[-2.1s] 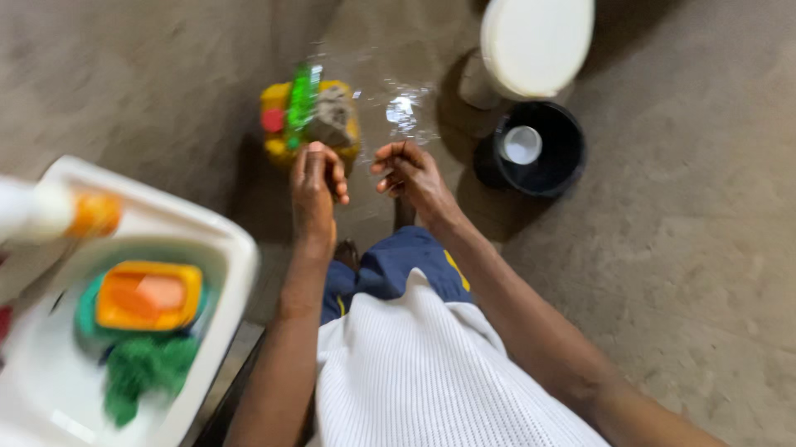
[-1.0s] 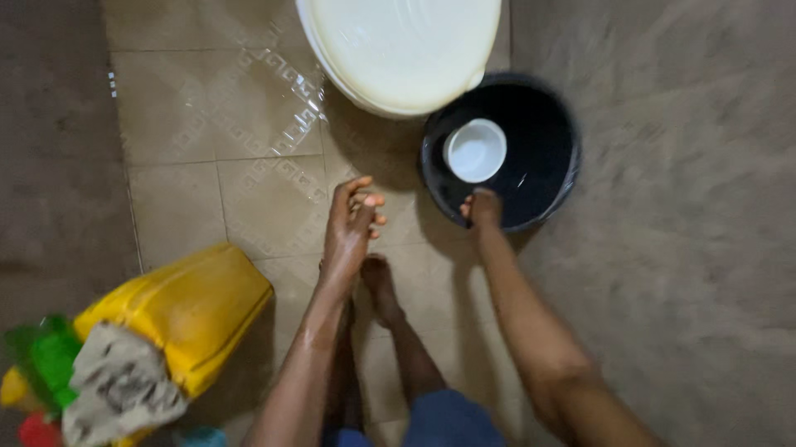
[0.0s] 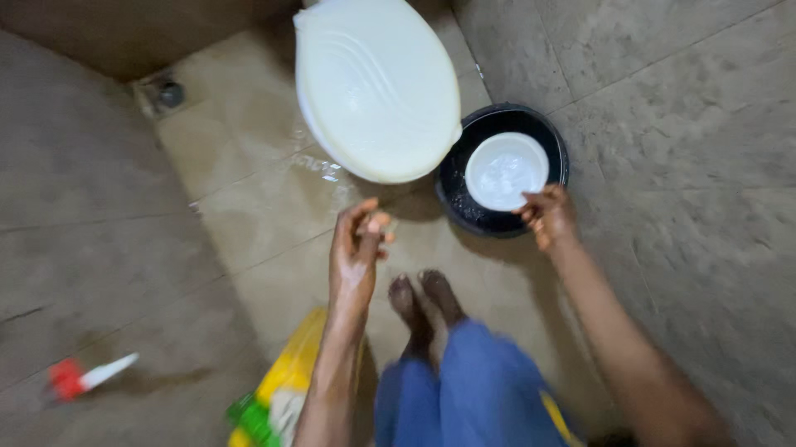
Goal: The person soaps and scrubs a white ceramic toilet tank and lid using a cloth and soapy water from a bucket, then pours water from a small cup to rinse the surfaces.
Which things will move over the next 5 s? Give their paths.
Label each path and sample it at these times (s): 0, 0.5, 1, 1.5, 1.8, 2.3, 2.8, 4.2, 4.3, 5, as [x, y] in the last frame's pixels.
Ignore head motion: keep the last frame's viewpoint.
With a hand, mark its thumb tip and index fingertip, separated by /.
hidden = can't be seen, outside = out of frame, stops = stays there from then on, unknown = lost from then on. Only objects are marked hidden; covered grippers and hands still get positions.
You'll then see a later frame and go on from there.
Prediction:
small white plastic cup: [506, 171] hidden hidden hidden hidden hidden hidden [423, 186] [439, 196] [430, 257]
left hand: [375, 221]/[373, 202] [233, 228]/[240, 175] outside outside unknown
right hand: [530, 194]/[541, 190] [570, 239]/[580, 238] [584, 258]/[624, 290] unknown

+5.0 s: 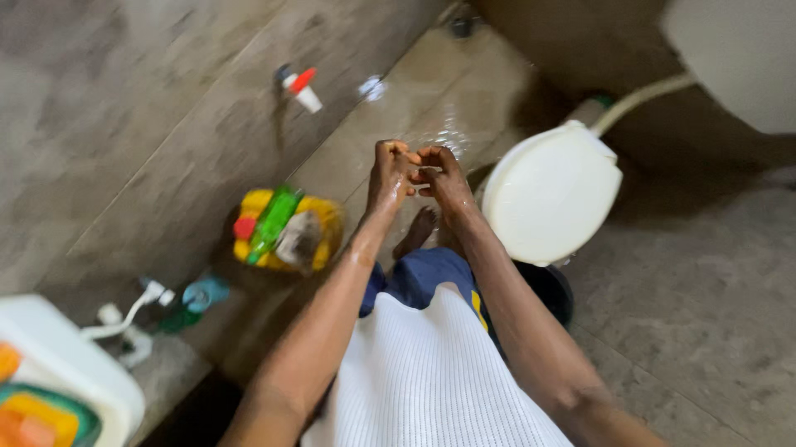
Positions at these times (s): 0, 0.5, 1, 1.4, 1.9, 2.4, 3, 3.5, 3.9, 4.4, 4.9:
small white plastic cup: [495, 314] [488, 329] stops
green dish soap bottle: [274, 223] [274, 223] [252, 169] [284, 191] [292, 216] [346, 234] [354, 241] [349, 234] [354, 233] [358, 232] [356, 244]
beige cloth: [300, 240] [300, 240] [300, 240] [300, 240] [300, 240] [266, 263] [340, 238] [352, 234] [350, 229] [354, 226] [333, 199]
left hand: [402, 149]/[404, 151] [300, 257]/[298, 255] [273, 222]/[264, 218] [271, 186]/[276, 175] [282, 215]/[283, 206] [262, 256]/[239, 223] [275, 194]/[281, 181] [279, 180]/[285, 171] [271, 175]/[278, 167] [274, 175]/[281, 167] [241, 164]/[250, 155]
right hand: [424, 169]/[423, 155] [313, 229]/[290, 210] [271, 189]/[267, 149] [296, 175]/[305, 144] [316, 170]/[315, 159] [325, 230]/[344, 215] [327, 237]/[357, 222] [328, 238]/[351, 218] [340, 233]/[355, 216] [342, 229]/[357, 220] [339, 246]/[349, 232]

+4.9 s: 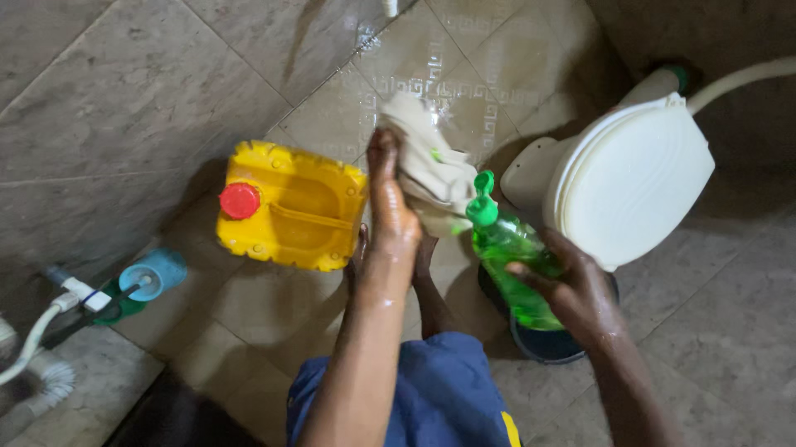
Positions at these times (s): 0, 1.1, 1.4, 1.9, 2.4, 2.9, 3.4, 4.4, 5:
small white plastic cup: [573, 328] [573, 328] [573, 328] [573, 328] [573, 328] [573, 328] [573, 328] [600, 298] outside
green dish soap bottle: [516, 261] [370, 193] [391, 190] [391, 190] [391, 190] hidden hidden hidden hidden
beige cloth: [429, 164] [297, 243] [362, 241] [621, 231] outside outside outside outside outside
left hand: [386, 139]/[387, 121] [220, 242]/[250, 206] [288, 224]/[322, 197] [547, 177]/[544, 132] outside outside outside outside outside
right hand: [512, 271]/[520, 249] [384, 194]/[390, 167] [391, 231]/[387, 219] [684, 246]/[627, 203] outside outside [754, 298]/[737, 290] [591, 304]/[586, 310] outside

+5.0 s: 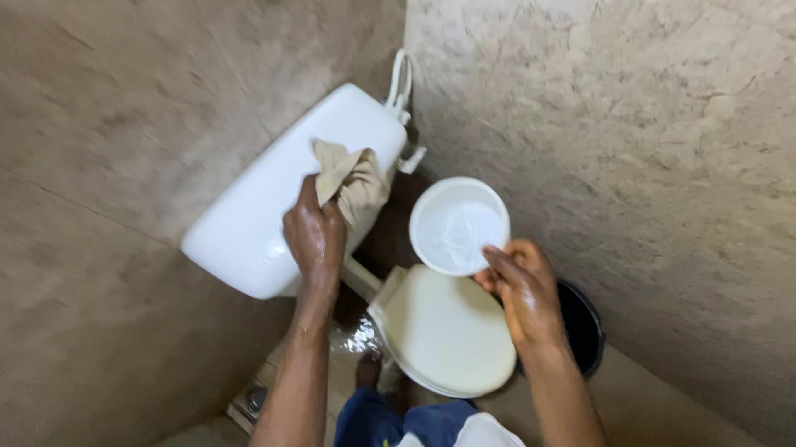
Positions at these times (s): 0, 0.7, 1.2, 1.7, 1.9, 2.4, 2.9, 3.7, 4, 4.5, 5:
small white plastic cup: [459, 226] [336, 86] [383, 121] [483, 279] [521, 329] [571, 324] [514, 295] stops
beige cloth: [351, 180] [306, 111] [319, 127] [300, 133] [300, 133] [300, 133] [293, 117] [320, 130] [320, 116] [316, 153] [318, 154]
left hand: [323, 213]/[320, 183] [320, 121]/[313, 103] [318, 145]/[324, 128] [358, 204]/[363, 196] [375, 218]/[378, 207] [385, 225]/[388, 210] [279, 175]/[260, 161] [311, 126]/[314, 116] [256, 183]/[260, 166] stops
right hand: [490, 250]/[503, 256] [334, 104]/[352, 112] [409, 135]/[414, 145] [485, 312]/[488, 318] [519, 347]/[526, 358] [538, 304]/[546, 300] [285, 134]/[286, 90] [339, 104]/[359, 111] [301, 148]/[316, 120] [327, 143]/[342, 130] [326, 142]/[328, 129]

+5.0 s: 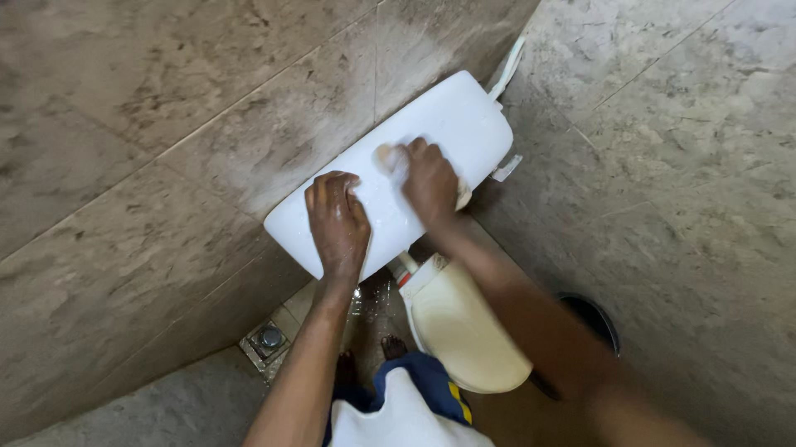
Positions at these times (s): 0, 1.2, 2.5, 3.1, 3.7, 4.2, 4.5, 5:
beige cloth: [408, 166] [377, 168] [381, 176] [353, 173] [366, 222] [369, 190] [383, 167] [353, 201]
left hand: [349, 194]/[354, 180] [346, 200]/[339, 189] [339, 204]/[337, 187] [338, 199]/[327, 188] [360, 192]/[374, 189] [370, 228]/[353, 176] [317, 228]/[312, 190] [337, 189]/[343, 178]
right hand: [415, 151]/[419, 137] [403, 145]/[403, 155] [386, 202]/[388, 182] [376, 137]/[382, 144] [383, 218]/[388, 191] [428, 164]/[439, 115] [377, 180]/[385, 146] [372, 189]/[401, 171]

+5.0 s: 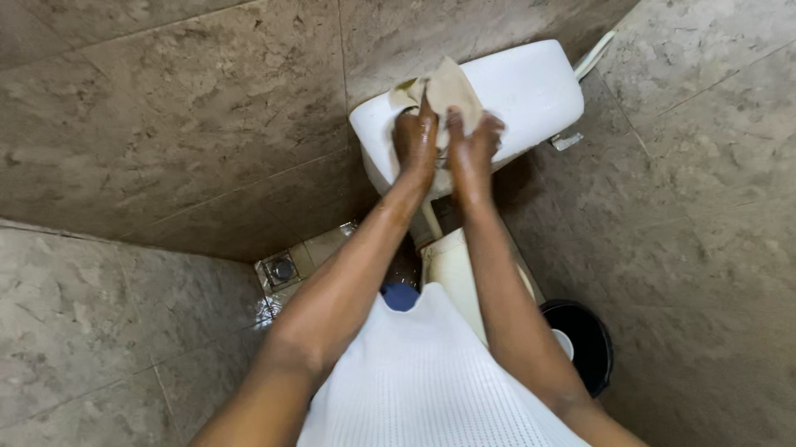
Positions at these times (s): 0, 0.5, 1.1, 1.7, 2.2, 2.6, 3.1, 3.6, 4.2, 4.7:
beige cloth: [442, 104] [502, 109] [507, 59] [556, 44] [563, 52] [492, 140] [530, 142] [444, 177] [462, 121] [497, 69]
left hand: [432, 89]/[431, 92] [484, 101]/[462, 74] [406, 94]/[404, 81] [407, 110]/[419, 96] [408, 113]/[422, 99] [411, 109]/[424, 103] [417, 109]/[429, 100] [417, 96]/[429, 86] [423, 89]/[421, 85] [518, 108]/[525, 61]
right hand: [456, 104]/[478, 105] [527, 89]/[533, 83] [498, 76]/[516, 70] [558, 37]/[573, 42] [557, 54]/[570, 57] [480, 141]/[493, 129] [511, 129]/[519, 132] [454, 151]/[447, 152] [503, 96]/[513, 98] [552, 93]/[557, 79]

